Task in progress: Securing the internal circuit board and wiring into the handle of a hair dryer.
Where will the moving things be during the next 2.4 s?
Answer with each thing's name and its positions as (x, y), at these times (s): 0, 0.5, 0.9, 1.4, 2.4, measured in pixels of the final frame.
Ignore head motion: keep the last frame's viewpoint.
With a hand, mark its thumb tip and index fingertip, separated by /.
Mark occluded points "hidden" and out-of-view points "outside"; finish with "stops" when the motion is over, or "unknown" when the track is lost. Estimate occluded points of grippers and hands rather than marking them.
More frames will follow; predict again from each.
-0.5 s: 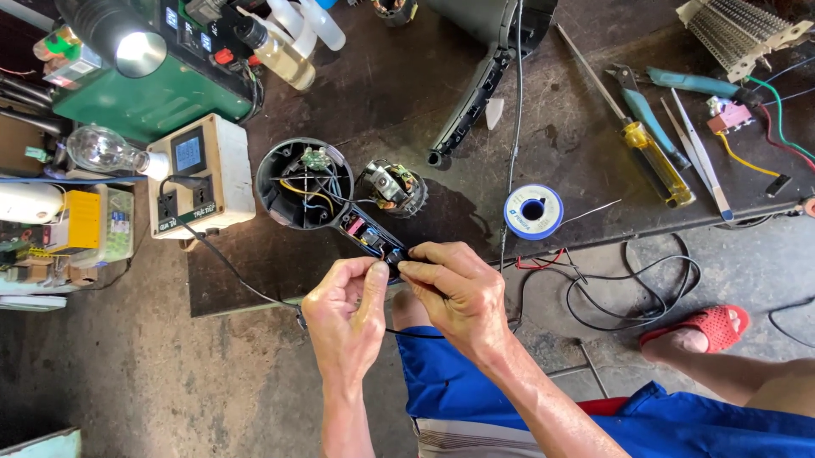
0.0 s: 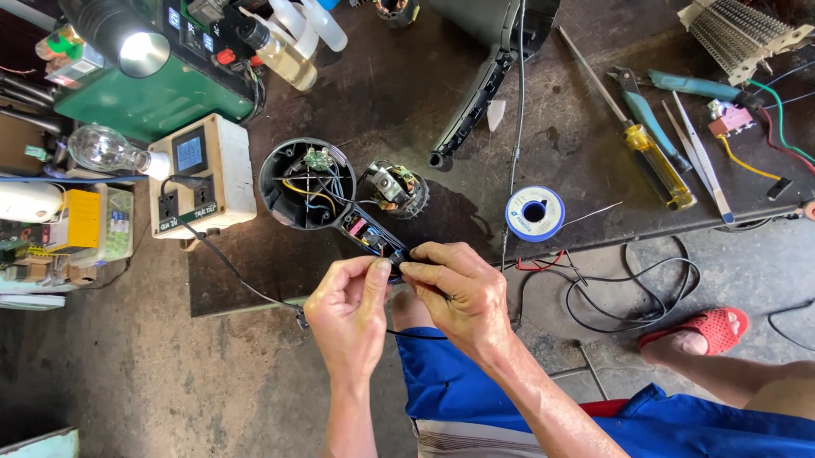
open hair dryer half with circuit board and wiring: (330, 204) (335, 195) (331, 204) (334, 204) (351, 191)
left hand: (384, 261)/(384, 265) (366, 270)/(341, 239) (380, 254)/(373, 224) (377, 257)/(375, 221) (388, 244)/(361, 230)
right hand: (411, 271)/(403, 263) (407, 271)/(404, 262) (407, 271)/(404, 273) (405, 266)/(399, 248) outside

